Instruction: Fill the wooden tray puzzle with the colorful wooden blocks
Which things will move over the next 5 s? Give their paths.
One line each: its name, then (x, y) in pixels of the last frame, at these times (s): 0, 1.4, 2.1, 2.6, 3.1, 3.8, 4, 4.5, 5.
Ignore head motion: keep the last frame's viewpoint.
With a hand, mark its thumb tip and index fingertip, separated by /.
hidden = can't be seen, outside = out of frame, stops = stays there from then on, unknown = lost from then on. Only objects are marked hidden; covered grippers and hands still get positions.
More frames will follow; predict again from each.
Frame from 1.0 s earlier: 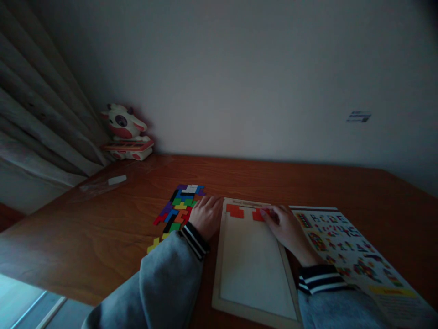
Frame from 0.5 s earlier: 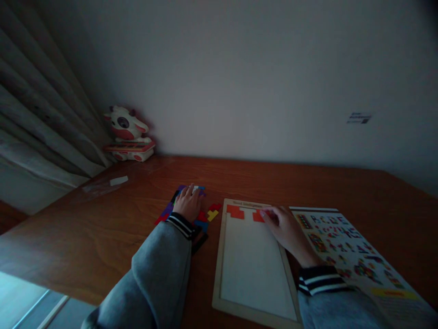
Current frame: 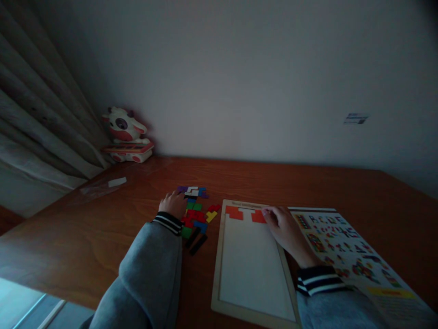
blue L-shaped block: (191, 202) (189, 200) (189, 201) (190, 199) (192, 198) (198, 198) (211, 204) (245, 225) (245, 228)
blue L-shaped block: hidden hidden hidden (184, 202) (188, 201) (193, 201) (205, 203) (230, 227) (238, 246)
left hand: (187, 199)/(187, 195) (187, 200)/(188, 196) (186, 201)/(188, 194) (190, 202)/(192, 197) (194, 199)/(195, 196) (202, 202)/(201, 195) (214, 210)/(214, 201) (238, 238)/(242, 226) (244, 253)/(247, 246)
right hand: (265, 212)/(263, 211) (273, 206)/(271, 204) (271, 207)/(270, 205) (270, 207)/(269, 207) (269, 208)/(268, 207) (269, 207)/(268, 207) (265, 210)/(264, 205) (248, 230)/(244, 219) (248, 230)/(246, 230)

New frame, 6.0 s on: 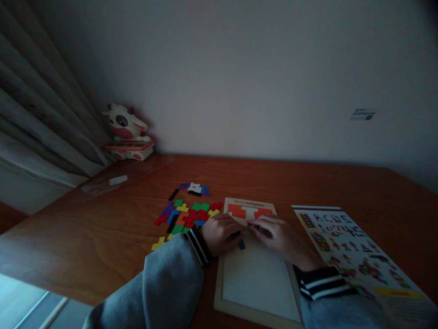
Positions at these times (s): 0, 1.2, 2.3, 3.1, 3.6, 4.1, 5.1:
blue L-shaped block: (251, 226) (245, 211) stops
blue L-shaped block: (240, 241) (239, 241) (239, 217) (257, 203) (254, 213) stops
left hand: (244, 237)/(247, 232) (245, 238)/(247, 225) (235, 211)/(237, 218) (241, 225)/(244, 223) (241, 228)/(244, 227) (241, 230)/(245, 230) (243, 233)/(246, 217)
right hand: (252, 229)/(246, 226) (249, 219)/(242, 204) (245, 231)/(244, 225) (265, 206)/(262, 200) (260, 206)/(257, 202) (257, 219)/(249, 201) (258, 216)/(250, 208)

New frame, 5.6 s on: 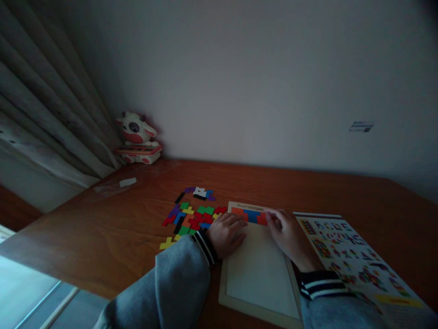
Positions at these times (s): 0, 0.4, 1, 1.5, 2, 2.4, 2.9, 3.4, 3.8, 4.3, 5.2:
red block: (207, 217) (207, 217) (207, 217) (207, 217) (207, 217) (207, 217) (207, 217) (207, 217) (213, 210) (239, 232) (279, 221)
red block: (196, 220) (196, 220) (196, 220) (196, 220) (196, 220) (196, 220) (196, 220) (196, 220) (207, 210) (228, 228) (213, 216)
left hand: (245, 235)/(248, 225) (221, 236)/(223, 222) (197, 251)/(201, 223) (203, 228)/(202, 216) (201, 229)/(204, 216) (202, 226)/(204, 218) (202, 224)/(204, 217) (200, 223)/(206, 215) (214, 215)/(212, 209) (235, 236)/(235, 227) (209, 218)/(211, 214)
right hand: (268, 215)/(264, 211) (271, 218)/(268, 212) (271, 219)/(269, 214) (270, 220)/(268, 215) (269, 220)/(268, 215) (269, 220)/(266, 214) (269, 220)/(265, 213) (273, 215)/(271, 208) (271, 215)/(269, 206) (245, 237)/(241, 231) (281, 226)/(280, 222)

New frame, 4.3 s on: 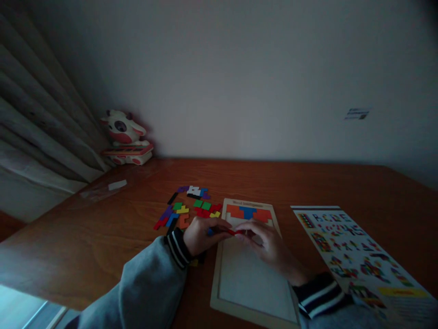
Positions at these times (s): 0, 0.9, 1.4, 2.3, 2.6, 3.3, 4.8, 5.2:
red block: (234, 232) (276, 217) (281, 214) (281, 223) (275, 230) (270, 223) stops
red block: (222, 228) (208, 216) (209, 215) (211, 214) (212, 213) (212, 214) (231, 221) (230, 221)
left hand: (229, 236)/(230, 227) (203, 218)/(205, 214) (204, 219)/(207, 216) (206, 216)/(209, 214) (206, 217)/(209, 215) (205, 216)/(209, 214) (229, 222)/(231, 214) (230, 224)/(231, 218)
right hand: (240, 237)/(236, 231) (278, 222)/(277, 218) (279, 217)/(276, 213) (276, 223)/(271, 222) (267, 232)/(266, 226) (267, 229)/(271, 219) (268, 224)/(269, 217) (267, 223)/(269, 217)

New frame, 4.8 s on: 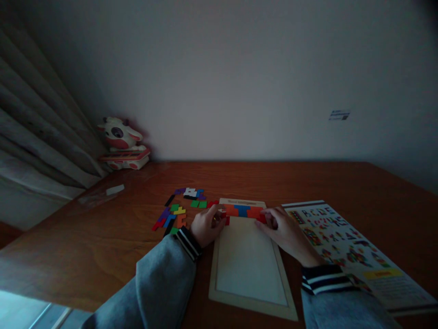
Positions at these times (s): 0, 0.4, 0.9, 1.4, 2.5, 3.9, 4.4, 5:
left hand: (224, 220)/(225, 213) (225, 222)/(225, 216) (221, 213)/(221, 213) (220, 218)/(221, 218) (230, 232)/(230, 222) (230, 232)/(229, 222) (230, 233)/(229, 224) (202, 214)/(207, 202)

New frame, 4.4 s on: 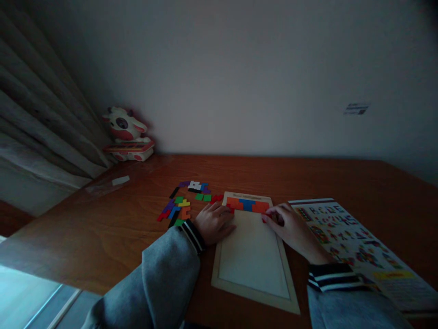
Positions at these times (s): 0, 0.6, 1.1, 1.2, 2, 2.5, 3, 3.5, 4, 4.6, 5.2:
green square block: (207, 198) (209, 200) (211, 202) (210, 202) (243, 228) (253, 221) (259, 212) (265, 206) stops
green square block: (199, 196) (199, 196) (199, 196) (199, 196) (199, 196) (199, 196) (199, 196) (199, 196) (199, 196) (198, 209) (200, 206)
left hand: (235, 227)/(234, 218) (207, 207)/(212, 196) (209, 203)/(210, 202) (209, 203)/(209, 201) (239, 234)/(242, 228) (223, 213)/(227, 209) (208, 206)/(210, 207) (208, 204)/(206, 204) (196, 196)/(196, 193) (201, 211)/(210, 203) (204, 205)/(206, 204)
right hand: (265, 216)/(266, 216) (266, 213)/(267, 216) (267, 213)/(267, 213) (267, 213)/(268, 214) (250, 235)/(244, 224) (254, 225)/(249, 221) (260, 216)/(259, 212) (266, 211)/(266, 207) stops

